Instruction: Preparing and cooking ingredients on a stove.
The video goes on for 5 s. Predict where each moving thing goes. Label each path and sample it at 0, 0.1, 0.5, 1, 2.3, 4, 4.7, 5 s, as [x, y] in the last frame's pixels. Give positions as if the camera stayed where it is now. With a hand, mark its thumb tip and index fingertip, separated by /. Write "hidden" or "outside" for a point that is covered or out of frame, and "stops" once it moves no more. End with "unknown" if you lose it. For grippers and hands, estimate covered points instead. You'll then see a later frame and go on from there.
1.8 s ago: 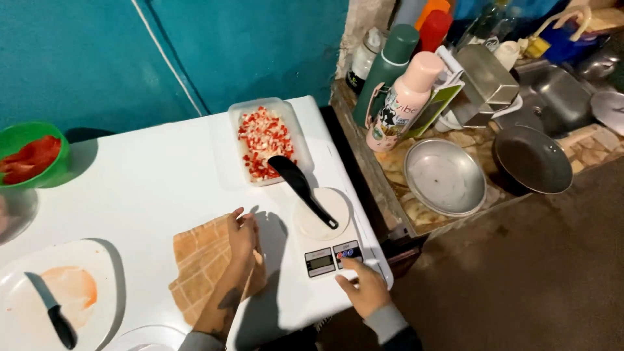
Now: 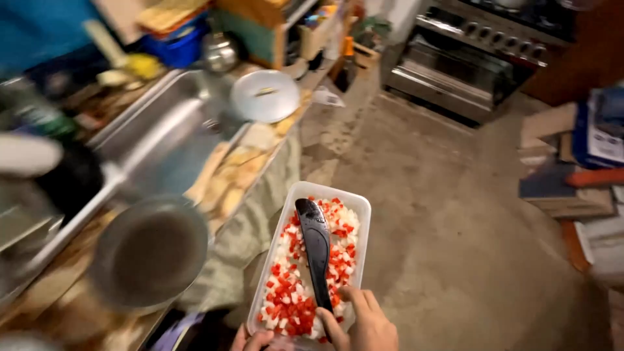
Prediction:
clear plastic container of diced vegetables: [310, 265] [327, 263] [389, 219] [437, 143] hidden [438, 24] [457, 1] outside
black plastic spatula: [317, 251] [335, 259] [395, 215] [442, 140] hidden [440, 24] outside outside
right hand: [321, 310]/[343, 285] [350, 303]/[370, 283] [451, 243]/[462, 237] [506, 141]/[512, 138] [461, 30]/[459, 35] [454, 31]/[456, 35] [463, 28]/[467, 26] [459, 15]/[465, 7]

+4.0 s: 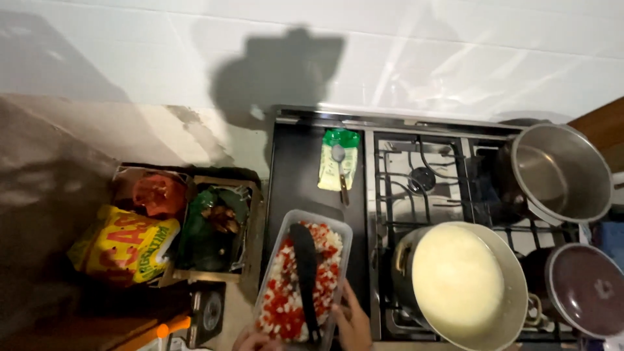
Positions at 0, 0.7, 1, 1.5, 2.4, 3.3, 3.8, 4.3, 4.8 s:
clear plastic container of diced vegetables: [303, 279] [321, 265] [320, 269] [334, 266] stops
black plastic spatula: [306, 275] [322, 258] [319, 258] [338, 261] stops
metal spoon with dark handle: [341, 172] [341, 172] [341, 172] [341, 172] [341, 172] [348, 157] [469, 253] [456, 256] [452, 301]
large pot of creamy liquid: [464, 284] [464, 284] [464, 284] [464, 284] [441, 275] [484, 284] [484, 284] [452, 271] [455, 273]
left hand: [273, 331]/[273, 334] [299, 323]/[288, 329] [297, 317]/[278, 305] [322, 289]/[310, 266] [343, 243]/[352, 236] [342, 179]/[338, 178] [437, 307]/[430, 278] [380, 268]/[357, 236] [383, 271]/[360, 236]
right hand: [338, 300]/[346, 281] [356, 282]/[361, 258] [337, 308]/[344, 280] [404, 334]/[407, 326] [504, 271]/[482, 268] [467, 308]/[461, 291] [478, 290]/[473, 281] [446, 260]/[454, 262] [456, 300]/[464, 298]

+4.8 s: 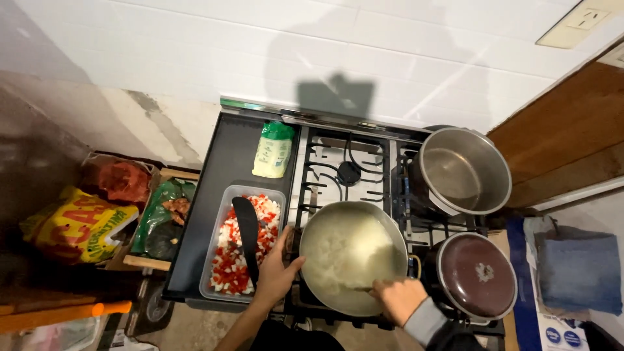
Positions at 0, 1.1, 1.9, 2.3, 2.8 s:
metal spoon with dark handle: [359, 289] [364, 291] [369, 246] [357, 291] [386, 271]
right hand: [371, 291]/[381, 291] [372, 286]/[378, 286] [371, 248]/[379, 249] [372, 291]/[380, 291] [392, 272]/[399, 276]

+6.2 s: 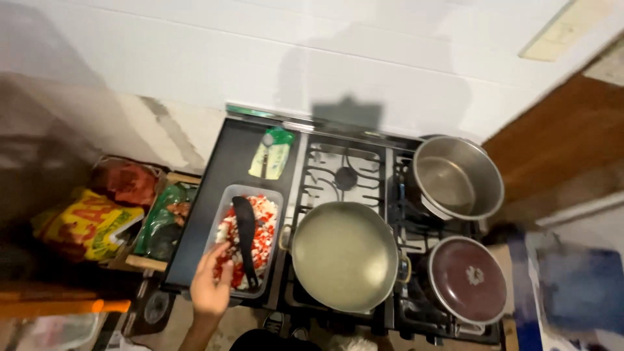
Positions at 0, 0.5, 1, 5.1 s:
left hand: [228, 262]/[225, 243] [170, 310]/[163, 290] outside unknown

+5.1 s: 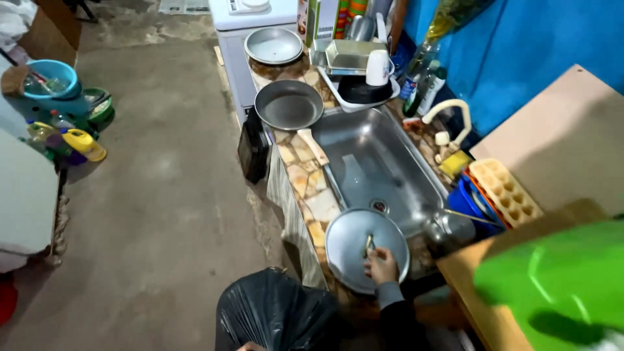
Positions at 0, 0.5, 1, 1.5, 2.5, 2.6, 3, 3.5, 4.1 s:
black plastic bag: hidden [267, 232] [274, 176] [307, 202] [290, 123] stops
round aluminium pot lid: [367, 250] [365, 239] [366, 238] [382, 249] [283, 43] [279, 36] [280, 50] [265, 16] outside
frying pan with wooden handle: [289, 105] [289, 105] [289, 105] [289, 105] [289, 105] [289, 105] [289, 105] [272, 78] [278, 92]
right hand: [368, 249]/[370, 249] [377, 247]/[378, 252] [376, 254]/[380, 260] [396, 270]/[398, 274] [320, 102]/[323, 99] [316, 95]/[319, 92] [321, 146]/[328, 145] [292, 155]/[298, 163] [248, 168]/[255, 166]

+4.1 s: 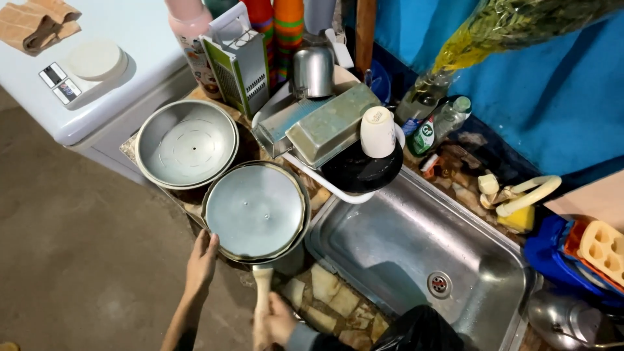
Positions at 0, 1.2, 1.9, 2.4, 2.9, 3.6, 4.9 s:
black plastic bag: [421, 331] [421, 331] [393, 345] outside outside outside outside
round aluminium pot lid: [254, 212] [231, 200] stops
frying pan with wooden handle: [257, 216] [233, 213] [219, 198] stops
left hand: [214, 236]/[204, 229] [168, 254]/[168, 229] outside/[346, 346] [344, 349]/[352, 348] [346, 324]/[344, 293] [361, 333]/[354, 317] [372, 305]/[377, 298]
right hand: [256, 314]/[260, 295] outside/[398, 335] outside outside [356, 345]/[358, 328] [373, 339]/[375, 335] [386, 323]/[390, 323]

